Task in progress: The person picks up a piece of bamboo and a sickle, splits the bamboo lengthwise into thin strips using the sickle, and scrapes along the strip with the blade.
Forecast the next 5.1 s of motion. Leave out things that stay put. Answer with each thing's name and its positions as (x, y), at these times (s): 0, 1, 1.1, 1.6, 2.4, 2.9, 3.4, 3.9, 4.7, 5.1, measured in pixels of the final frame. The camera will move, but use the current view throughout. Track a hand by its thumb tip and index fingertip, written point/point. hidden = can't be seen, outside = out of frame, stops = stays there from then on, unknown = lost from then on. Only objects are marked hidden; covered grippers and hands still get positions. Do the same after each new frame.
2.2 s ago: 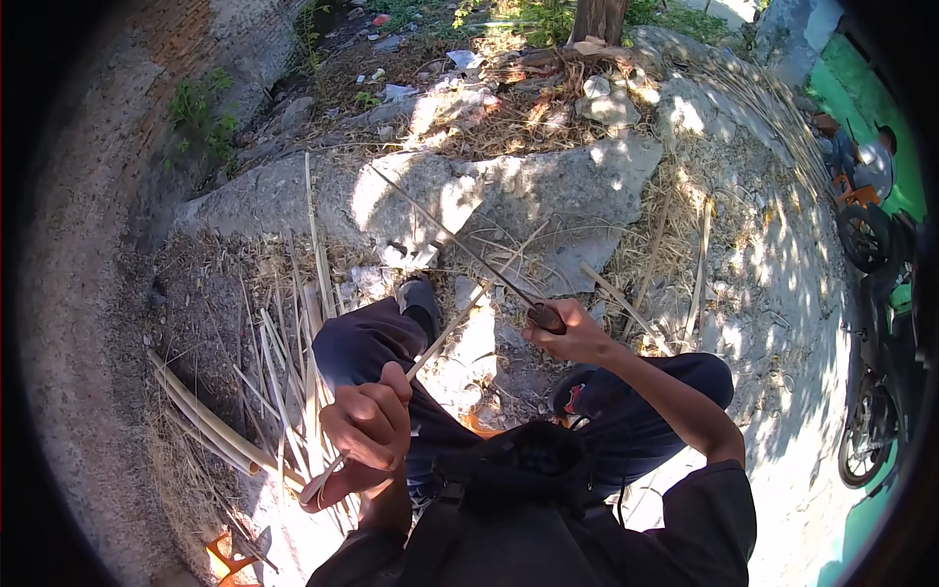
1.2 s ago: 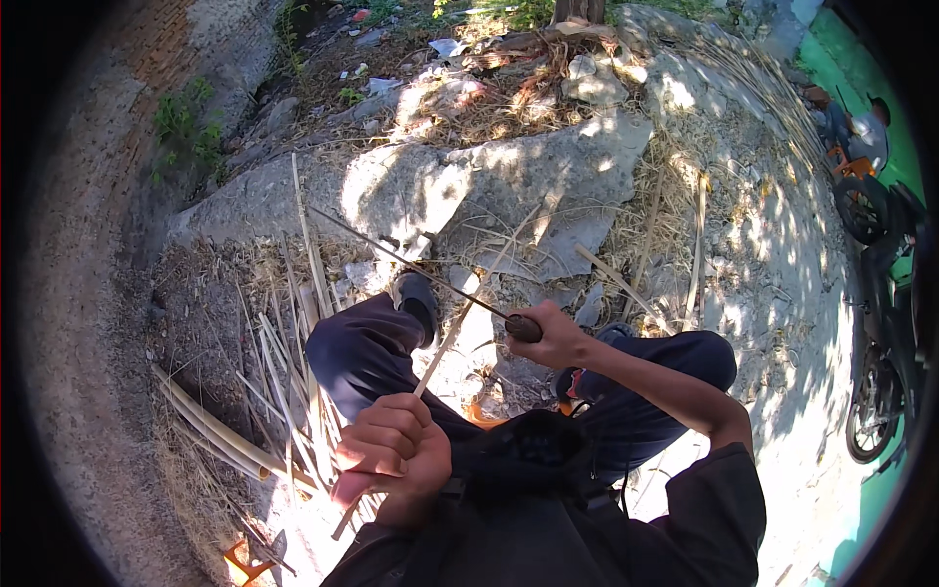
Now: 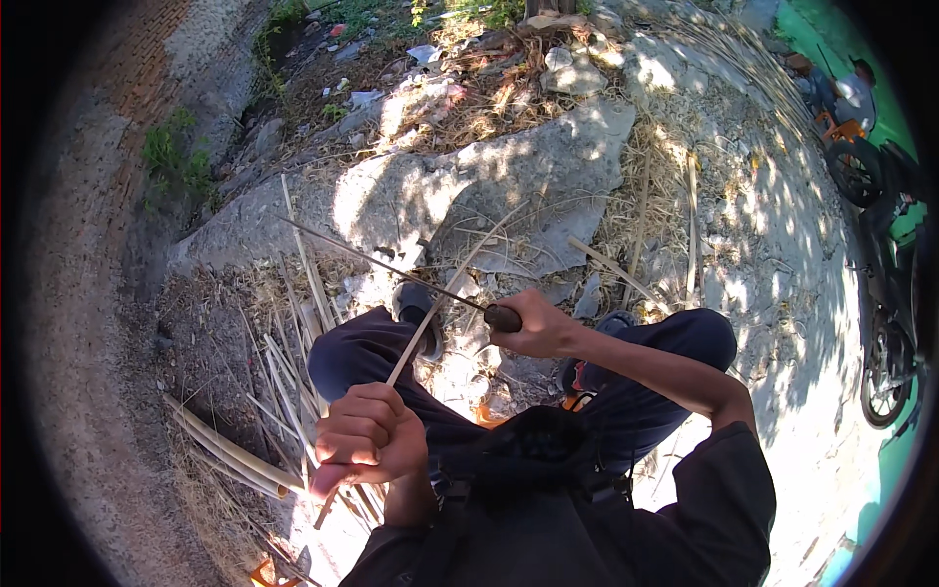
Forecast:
long-bladed sickle with wooden handle: (411, 277) (414, 276) (405, 280) (388, 296) (462, 230) (480, 194) (463, 206) (453, 207) (457, 219) (454, 207)
thin bamboo strip: (412, 346) (407, 340) (406, 346) (405, 350) (388, 314) (355, 195) (368, 232) (330, 189) (342, 183) (341, 157)
left hand: (312, 502)/(374, 456) (284, 486)/(351, 447) (286, 491)/(354, 451) (280, 488)/(346, 451) (231, 430)/(303, 402) (412, 221)/(342, 152) (426, 218)/(429, 209) (399, 196)/(405, 192) (404, 196)/(408, 194) (426, 199)/(381, 151)
right hand: (494, 339)/(504, 332) (494, 330)/(511, 324) (493, 333)/(508, 326) (493, 331)/(501, 320) (516, 280)/(526, 276) (508, 249)/(522, 256) (505, 264)/(519, 262) (501, 273)/(515, 273) (491, 283)/(503, 285) (493, 277)/(504, 279)

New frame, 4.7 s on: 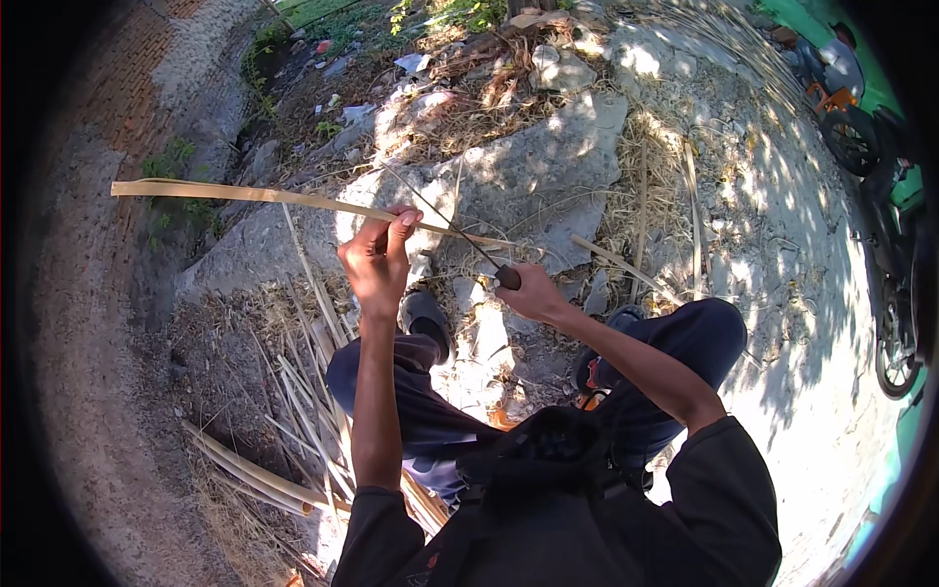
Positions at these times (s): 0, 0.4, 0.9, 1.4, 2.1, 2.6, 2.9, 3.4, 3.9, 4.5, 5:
long-bladed sickle with wooden handle: (458, 230) (454, 218) (443, 223) (464, 254) (471, 253) (495, 260) (468, 259) (510, 266) (531, 263) stops
thin bamboo strip: (340, 207) (336, 182) (327, 161) (350, 262) (343, 284) (332, 288) (332, 293) (323, 286) stops
left hand: (402, 214)/(406, 211) (424, 216)/(375, 173) (430, 231)/(316, 173) (321, 237)/(376, 246) (314, 267)/(365, 282) (308, 271)/(360, 285) (306, 274)/(356, 287) (298, 269)/(347, 280) (302, 267)/(349, 280) (297, 268)/(344, 282) (294, 269)/(342, 281)
right hand: (497, 291)/(509, 291) (498, 284)/(509, 285) (489, 280)/(502, 279) (496, 296)/(507, 296) (510, 300)/(518, 300) (516, 298)/(526, 298) (509, 301)/(520, 302) (534, 301)/(546, 304) (551, 295)/(566, 300) (535, 284)/(549, 302) (545, 282)/(562, 306)

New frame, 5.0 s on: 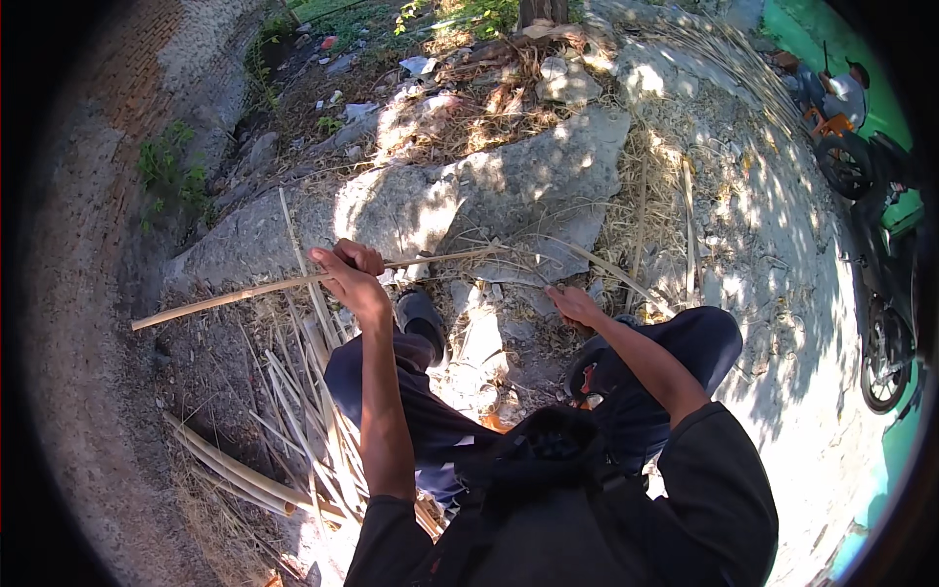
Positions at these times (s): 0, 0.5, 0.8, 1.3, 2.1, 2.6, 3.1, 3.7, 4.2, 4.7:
long-bladed sickle with wooden handle: (533, 273) (546, 264) (550, 247) (554, 206) (473, 245) (458, 251) (448, 251) (479, 253) (480, 251) (498, 261)
thin bamboo strip: (337, 274) (347, 274) (345, 279) (354, 272) (375, 250) (379, 269) (370, 274) (371, 283) (363, 283) (363, 283)
left hand: (309, 252)/(357, 269) (312, 252)/(358, 267) (295, 256)/(341, 268) (311, 247)/(325, 246) (352, 218)/(392, 251) (364, 239)/(398, 262) (353, 245)/(394, 266) (351, 254)/(389, 281) (347, 257)/(385, 284) (344, 259)/(383, 287)
right hand: (548, 287)/(563, 312) (559, 276)/(564, 301) (555, 267)/(562, 288) (550, 245)/(555, 259) (497, 307)/(513, 313) (501, 312)/(512, 316) (501, 308)/(513, 308) (508, 303)/(516, 305) (513, 300)/(525, 303) (525, 299)/(534, 298)

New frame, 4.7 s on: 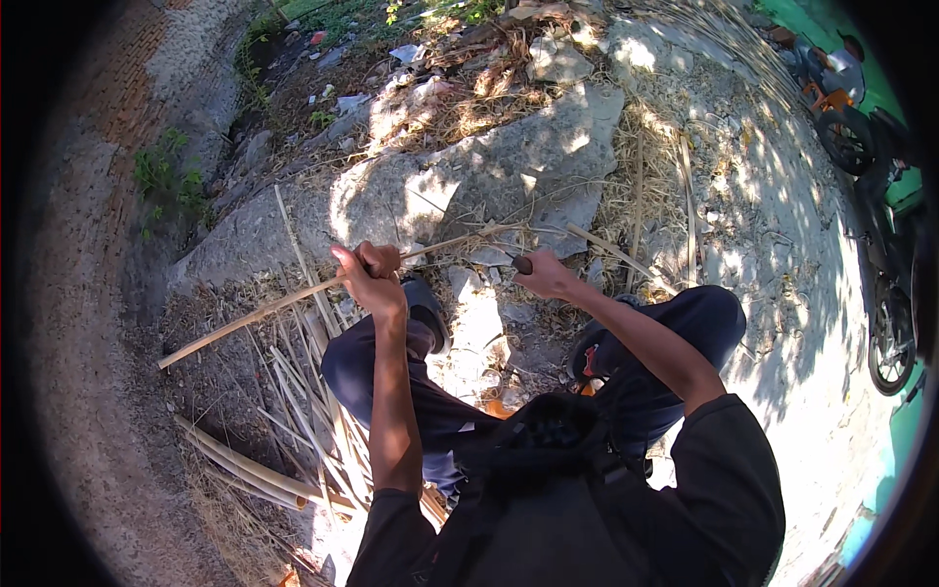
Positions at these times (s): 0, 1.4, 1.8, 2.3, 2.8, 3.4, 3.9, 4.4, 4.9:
long-bladed sickle with wooden handle: (487, 245) (528, 248) (524, 250) (545, 248) (554, 255) (586, 146) (543, 96) (523, 114) (533, 104)
thin bamboo strip: (346, 276) (344, 272) (340, 269) (339, 269) (338, 271) (318, 252) (353, 242) (311, 237) (304, 197)
left hand: (326, 254)/(367, 278) (316, 251)/(357, 273) (314, 248)/(355, 271) (315, 246)/(356, 270) (312, 247)/(354, 270) (197, 290)/(237, 304) (210, 245)/(243, 270) (165, 252)/(207, 222) (276, 201)/(284, 167)
right hand: (516, 282)/(526, 280) (542, 279)/(553, 281) (542, 281)/(552, 283) (563, 278)/(575, 286) (571, 283)/(583, 292) (568, 184)/(571, 200) (577, 192)/(576, 179) (558, 227)/(574, 214) (555, 214)/(568, 205)

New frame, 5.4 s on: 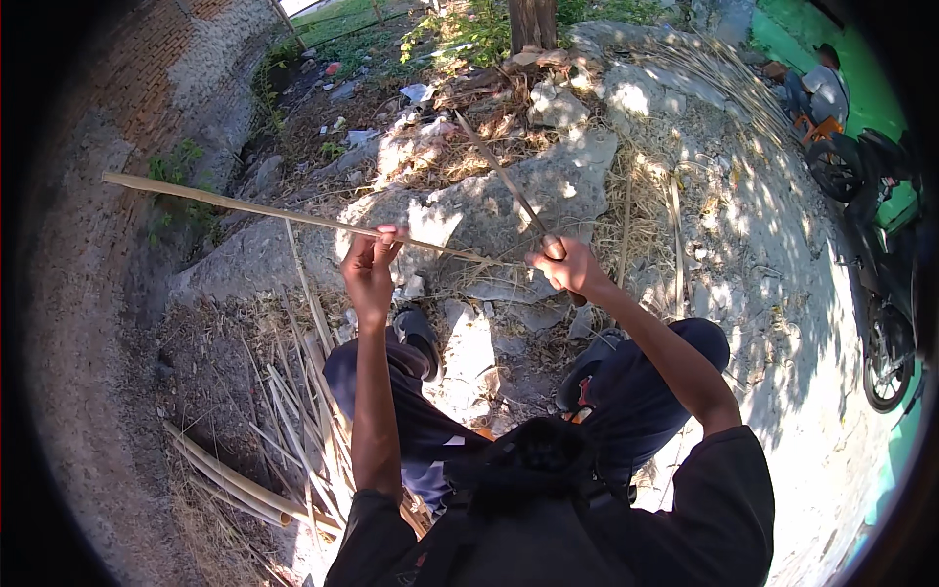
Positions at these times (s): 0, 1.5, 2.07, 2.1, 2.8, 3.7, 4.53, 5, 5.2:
long-bladed sickle with wooden handle: (516, 195) (468, 267) (473, 271) (477, 272) (496, 289) (522, 296) (529, 309) (549, 312) (532, 308)
thin bamboo strip: (326, 222) (346, 229) (341, 233) (343, 231) (344, 240) (346, 237) (341, 243) (349, 239) (340, 245)
left hand: (386, 234)/(391, 227) (418, 250)/(423, 246) (414, 250)/(420, 247) (414, 250)/(419, 246) (405, 251)/(410, 248) (408, 250)/(413, 247) (390, 249)/(395, 246) (395, 246)/(401, 246) (386, 253)/(392, 250)
right hand: (533, 255)/(545, 263) (501, 321)/(512, 328) (502, 323)/(514, 328) (504, 323)/(516, 328) (510, 322)/(523, 331) (528, 324)/(541, 331) (542, 335)/(558, 346) stops

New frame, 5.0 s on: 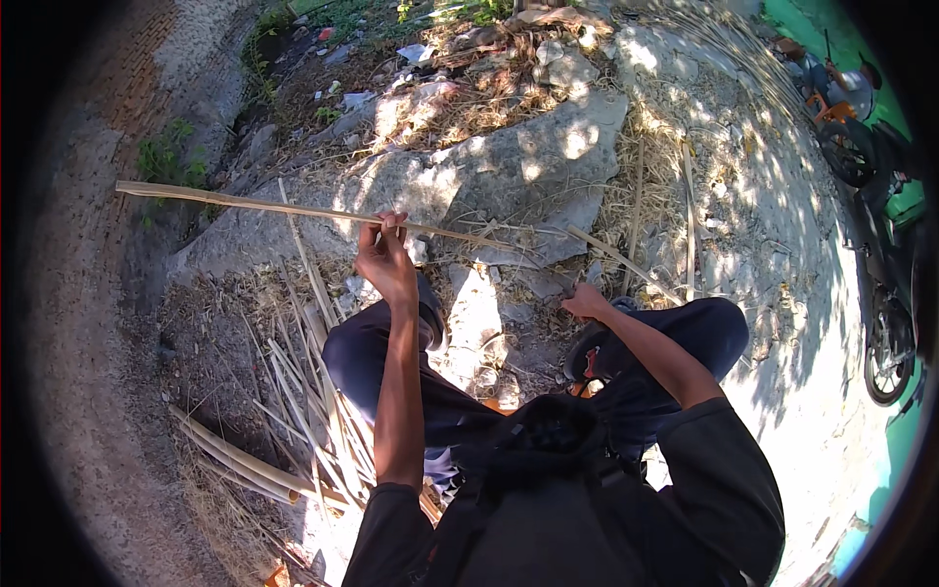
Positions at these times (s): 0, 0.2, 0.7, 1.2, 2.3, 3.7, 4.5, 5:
long-bladed sickle with wooden handle: (550, 279) (532, 275) (539, 269) (554, 272) (499, 157) (606, 158) (586, 159) (602, 150)
thin bamboo strip: (335, 214) (325, 222) (330, 215) (338, 214) (338, 140) (585, 144) (503, 251) (453, 313)
left hand: (385, 219)/(391, 218) (376, 226)/(382, 223) (381, 223)/(387, 219) (389, 220)/(395, 218) (402, 172)/(407, 156) (491, 284)/(485, 279) (429, 365)/(435, 378) (359, 434)/(353, 408)
right hand: (556, 300)/(572, 313) (550, 302)/(566, 313) (551, 298)/(570, 311) (559, 295)/(576, 309) (505, 245)/(509, 237) (572, 171)/(576, 181) (557, 194)/(563, 190) (568, 188)/(576, 186)

